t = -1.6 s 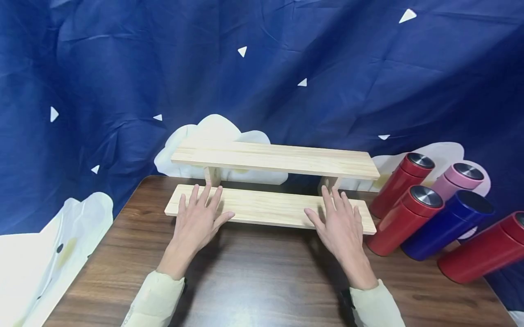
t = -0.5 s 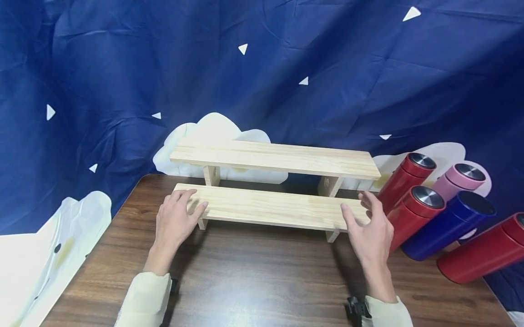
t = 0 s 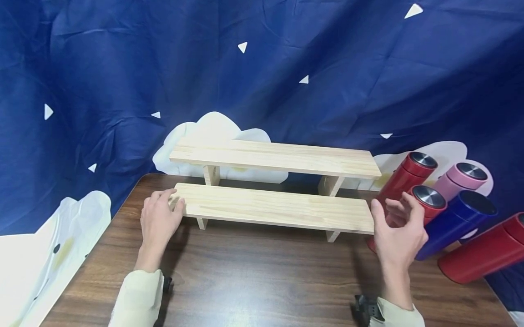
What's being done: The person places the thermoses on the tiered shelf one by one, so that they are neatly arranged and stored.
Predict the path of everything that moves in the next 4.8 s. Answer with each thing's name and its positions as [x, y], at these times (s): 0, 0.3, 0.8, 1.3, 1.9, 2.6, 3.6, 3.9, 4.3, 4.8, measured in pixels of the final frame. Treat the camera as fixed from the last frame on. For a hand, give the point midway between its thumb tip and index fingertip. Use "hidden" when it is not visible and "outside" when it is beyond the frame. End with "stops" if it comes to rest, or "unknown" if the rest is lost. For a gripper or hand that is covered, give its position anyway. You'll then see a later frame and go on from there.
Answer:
left hand: [186, 195] [180, 196] [180, 197] [180, 197] [181, 199] [179, 203] stops
right hand: [392, 197] [416, 202] [435, 210] [421, 220] [410, 227] [405, 231] [401, 232] [401, 230] [402, 228] [409, 222]

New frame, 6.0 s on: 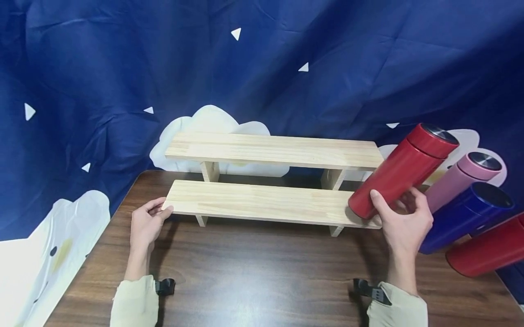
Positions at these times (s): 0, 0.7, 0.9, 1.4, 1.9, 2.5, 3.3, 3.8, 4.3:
red thermos with steel top: [401, 171] [382, 156] [373, 151] [357, 140] [332, 126] [299, 112] [263, 105] [251, 102] [245, 101]
right hand: [392, 187] [370, 172] [363, 166] [349, 156] [326, 143] [297, 131] [267, 123] [258, 119] [256, 119]

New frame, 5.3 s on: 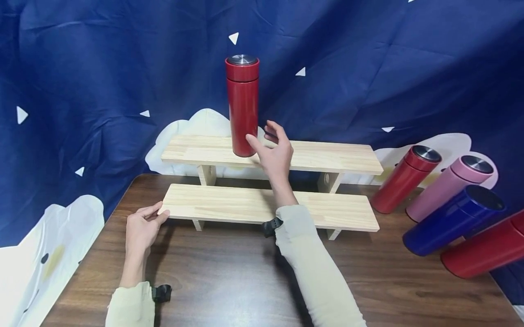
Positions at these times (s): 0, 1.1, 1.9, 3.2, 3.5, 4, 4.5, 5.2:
right hand: [264, 127] [326, 149] [376, 170] [429, 195] [450, 203] [468, 218] [452, 231] [436, 237]

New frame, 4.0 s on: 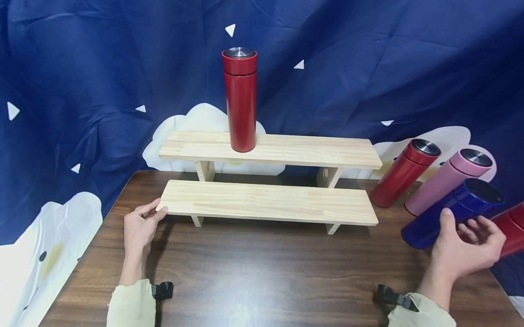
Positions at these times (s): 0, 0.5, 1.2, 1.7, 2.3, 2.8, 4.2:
blue thermos: [450, 213] [450, 213] [450, 213] [452, 213] [450, 207] [444, 188] [415, 158]
right hand: [466, 212] [450, 225] [435, 231] [432, 229] [432, 223] [427, 207] [394, 178]

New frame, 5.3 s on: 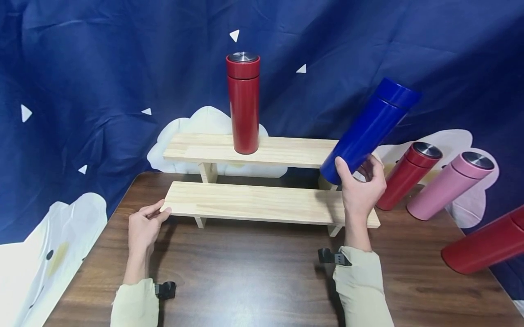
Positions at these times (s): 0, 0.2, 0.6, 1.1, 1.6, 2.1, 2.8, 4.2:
blue thermos: [369, 131] [361, 125] [334, 116] [314, 110] [306, 106] [303, 105] stops
right hand: [356, 154] [347, 150] [326, 142] [312, 135] [305, 128] [303, 127] [302, 126] [320, 134]

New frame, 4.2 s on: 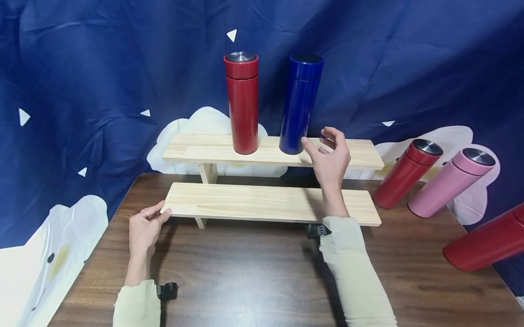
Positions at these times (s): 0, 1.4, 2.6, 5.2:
right hand: [319, 133] [404, 166] [483, 201] [484, 249]

